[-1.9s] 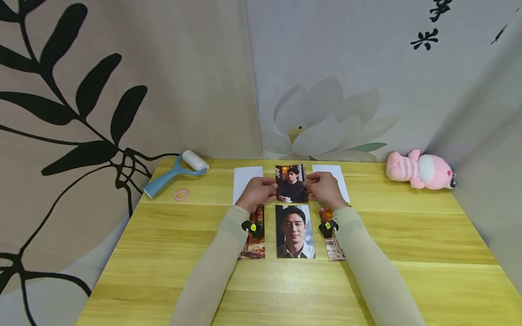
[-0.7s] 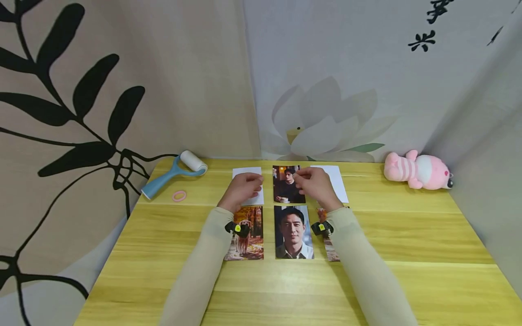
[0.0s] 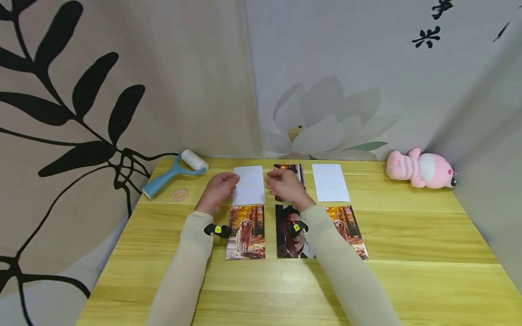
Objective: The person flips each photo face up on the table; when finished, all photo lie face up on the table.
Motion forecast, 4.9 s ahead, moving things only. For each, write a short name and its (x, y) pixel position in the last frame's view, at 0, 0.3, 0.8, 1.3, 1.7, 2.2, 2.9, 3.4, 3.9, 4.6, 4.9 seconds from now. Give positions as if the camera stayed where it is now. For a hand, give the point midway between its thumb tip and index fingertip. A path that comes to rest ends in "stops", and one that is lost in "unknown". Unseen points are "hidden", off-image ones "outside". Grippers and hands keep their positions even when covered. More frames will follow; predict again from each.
family photo with white back: (249, 186) (248, 185) (248, 185) (244, 183) (247, 177) (262, 169) (258, 165) (251, 169) (248, 174) (246, 183) (246, 184)
left hand: (233, 176) (230, 177) (228, 179) (227, 177) (234, 169) (249, 165) (232, 169) (231, 173) (228, 178) stops
right hand: (262, 176) (254, 178) (253, 180) (246, 184) (244, 179) (254, 172) (261, 170) (256, 175) (257, 177) (256, 187) (254, 188)

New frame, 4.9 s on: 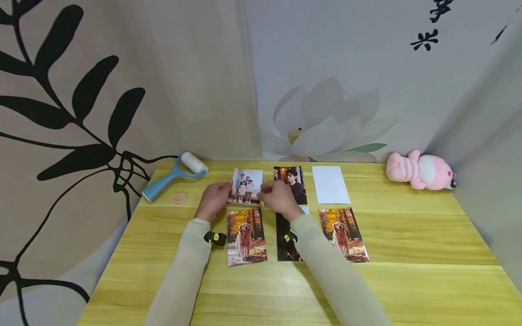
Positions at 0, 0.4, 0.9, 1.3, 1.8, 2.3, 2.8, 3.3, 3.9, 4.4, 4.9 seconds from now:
left hand: (228, 184) (226, 185) (223, 187) (243, 181) (282, 178) (306, 174) (307, 175) (306, 177) (317, 187) stops
right hand: (254, 190) (255, 188) (257, 186) (273, 181) (300, 177) (326, 175) (337, 178) (336, 180) (334, 182) stops

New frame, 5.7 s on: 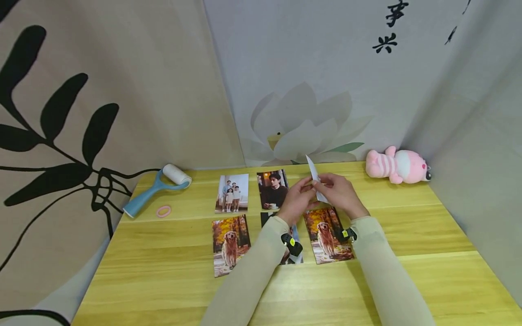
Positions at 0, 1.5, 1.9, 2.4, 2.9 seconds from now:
left hand: (311, 180) (302, 182) (297, 184) (294, 187) (294, 189)
right hand: (310, 178) (320, 170) (323, 173) (323, 181) (323, 186)

